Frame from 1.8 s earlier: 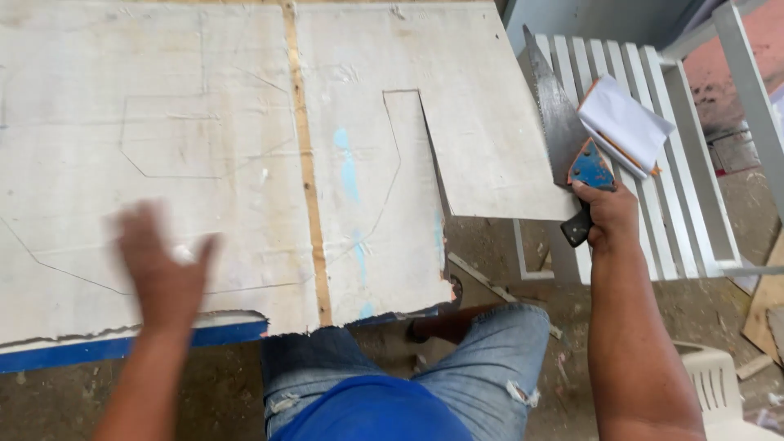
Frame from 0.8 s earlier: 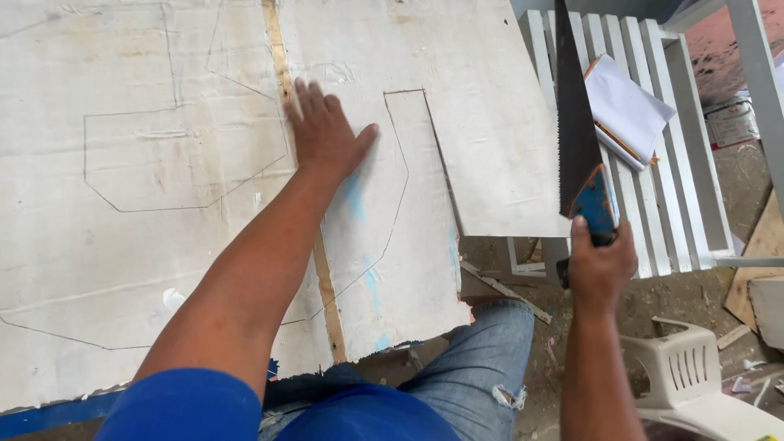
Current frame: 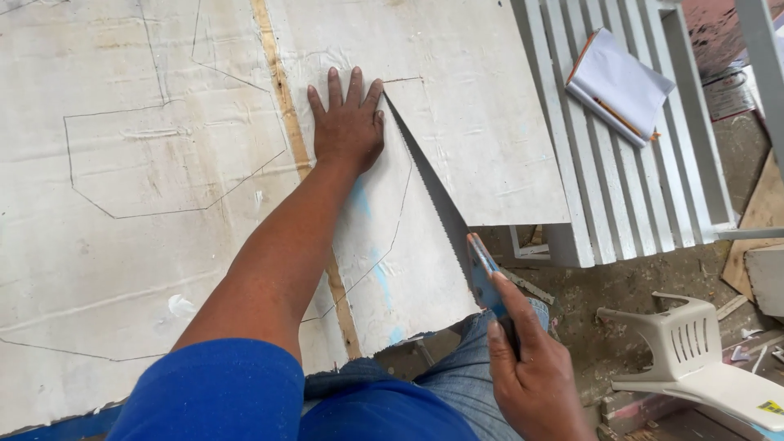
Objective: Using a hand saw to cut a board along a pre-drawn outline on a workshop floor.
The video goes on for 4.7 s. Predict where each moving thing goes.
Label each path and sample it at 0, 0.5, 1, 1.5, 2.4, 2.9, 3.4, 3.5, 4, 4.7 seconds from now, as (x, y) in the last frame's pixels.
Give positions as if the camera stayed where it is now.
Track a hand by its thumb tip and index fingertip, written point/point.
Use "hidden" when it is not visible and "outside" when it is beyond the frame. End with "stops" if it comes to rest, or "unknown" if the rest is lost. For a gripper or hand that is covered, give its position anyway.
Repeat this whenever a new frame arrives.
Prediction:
hand saw with blue and black handle: (458, 233) (448, 232) (449, 228) (450, 217) (452, 237) (441, 220) (443, 213) (455, 217) (457, 233) (456, 215)
right hand: (492, 331)/(497, 274) (471, 316)/(474, 263) (469, 318)/(475, 265) (475, 316)/(477, 261) (483, 337)/(494, 285) (481, 310)/(489, 256) (481, 307)/(487, 256) (482, 305)/(490, 251) (503, 334)/(512, 275) (510, 308)/(515, 249)

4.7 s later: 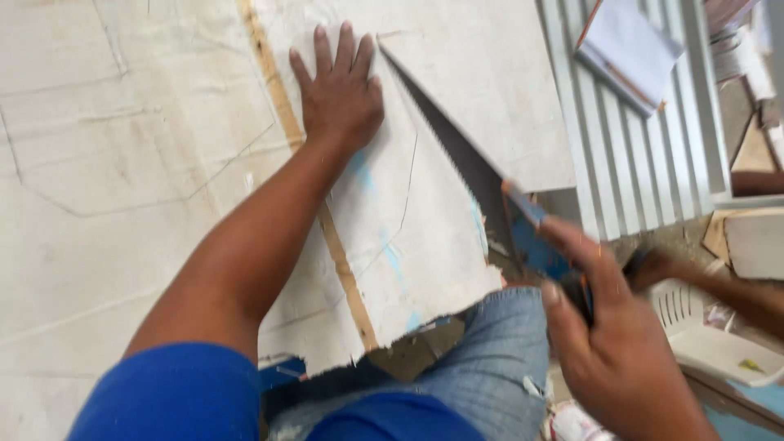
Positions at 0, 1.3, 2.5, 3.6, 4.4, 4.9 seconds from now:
hand saw with blue and black handle: (486, 190) (479, 190) (509, 162) (499, 154) (528, 169) (467, 149)
left hand: (384, 83)/(375, 41) (385, 80)/(374, 38) (384, 83)/(373, 43) (382, 80)/(373, 40) (29, 265)/(8, 263) outside
right hand: (558, 291)/(556, 224) (536, 285)/(532, 224) (573, 239)/(563, 170) (552, 240)/(537, 171) (536, 240)/(527, 225) (492, 182)/(493, 177)

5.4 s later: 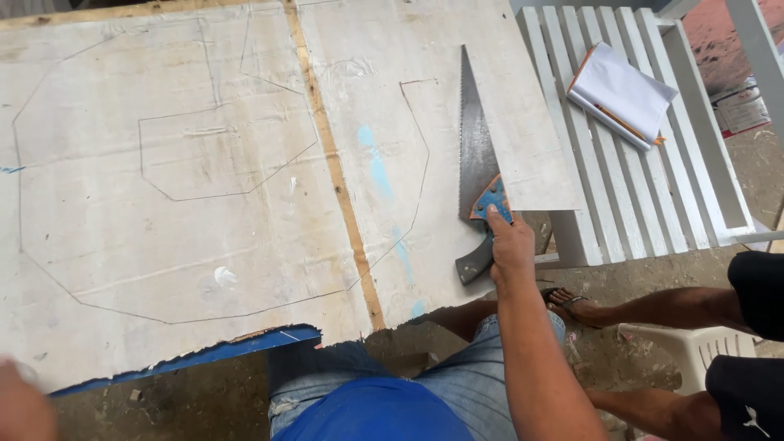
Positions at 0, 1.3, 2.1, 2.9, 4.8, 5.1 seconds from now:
hand saw with blue and black handle: (480, 174) (479, 196) (484, 189) (478, 176) (451, 146) (471, 175)
right hand: (493, 206)/(491, 204) (519, 269)/(517, 222) (521, 260)/(516, 208) (526, 249)/(522, 201) (495, 223)/(485, 177) (510, 266)/(531, 186)

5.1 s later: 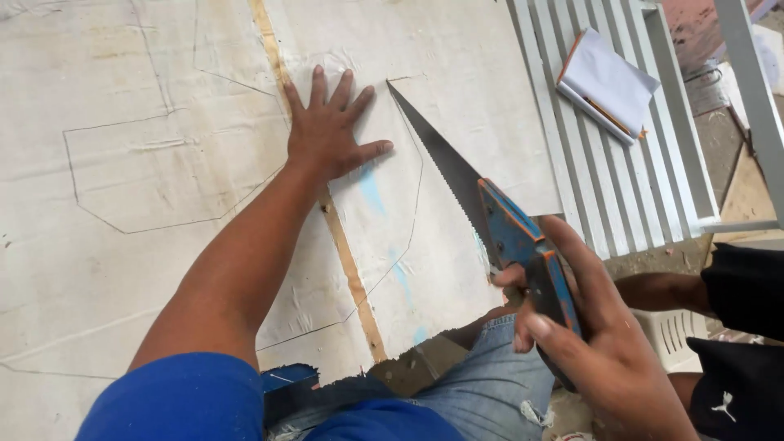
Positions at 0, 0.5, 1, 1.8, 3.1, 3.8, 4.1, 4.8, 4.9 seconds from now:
hand saw with blue and black handle: (483, 208) (485, 201) (474, 218) hidden outside (461, 43) (440, 64) (434, 62) (449, 55)
left hand: (393, 147)/(371, 87) (393, 148)/(371, 88) (385, 131)/(358, 85) (385, 148)/(368, 104) (393, 179)/(380, 119) (396, 171)/(381, 106) (402, 165)/(376, 114) (407, 154)/(384, 107) (407, 155)/(385, 107)
right hand: (534, 318)/(550, 221) (544, 296)/(544, 215) (513, 324)/(522, 262) unknown

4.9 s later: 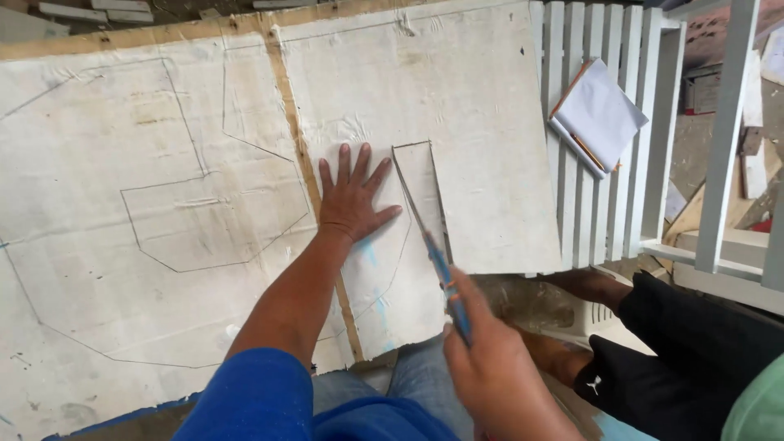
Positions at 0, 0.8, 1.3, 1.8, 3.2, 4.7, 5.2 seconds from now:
hand saw with blue and black handle: (430, 245) (423, 244) (444, 244) (440, 220) (438, 246) (459, 287) (458, 274)
right hand: (448, 326)/(455, 263) (427, 333)/(442, 269) (454, 312)/(469, 263) (465, 297)/(460, 239) (455, 335)/(467, 284) (498, 376)/(487, 328) (499, 356)/(486, 314)

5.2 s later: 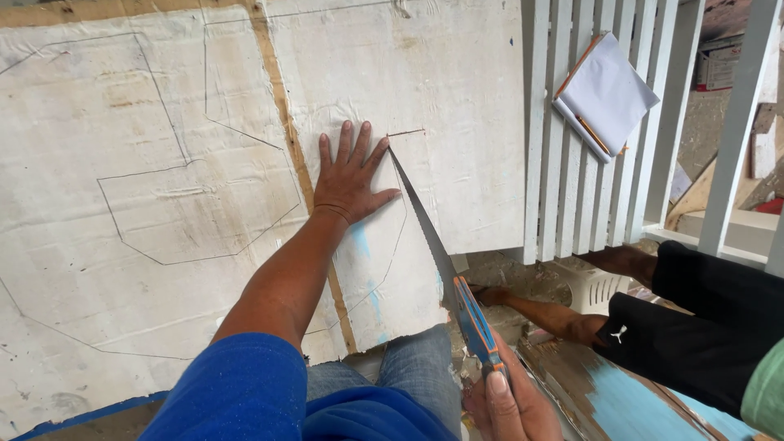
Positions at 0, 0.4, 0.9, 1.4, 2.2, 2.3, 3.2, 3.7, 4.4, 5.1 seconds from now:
hand saw with blue and black handle: (451, 279) (453, 261) (444, 233) (433, 237) (428, 261) (436, 264) (438, 243) (451, 281) (445, 277) (431, 243)
left hand: (400, 195)/(385, 141) (399, 195)/(385, 142) (386, 182)/(384, 143) (389, 181)/(385, 140) (396, 185)/(387, 138) (395, 184)/(386, 138) (386, 182)/(381, 139) (376, 172)/(377, 134) (382, 174)/(381, 138) (382, 177)/(382, 140)
right hand: (491, 370)/(479, 321) (503, 327)/(477, 289) (490, 305)/(450, 266) (467, 311)/(450, 270) (441, 358)/(452, 296) (452, 353)/(459, 296) (458, 310)/(452, 269) (533, 235)/(522, 223) (487, 369)/(474, 311) (467, 322)/(454, 276)

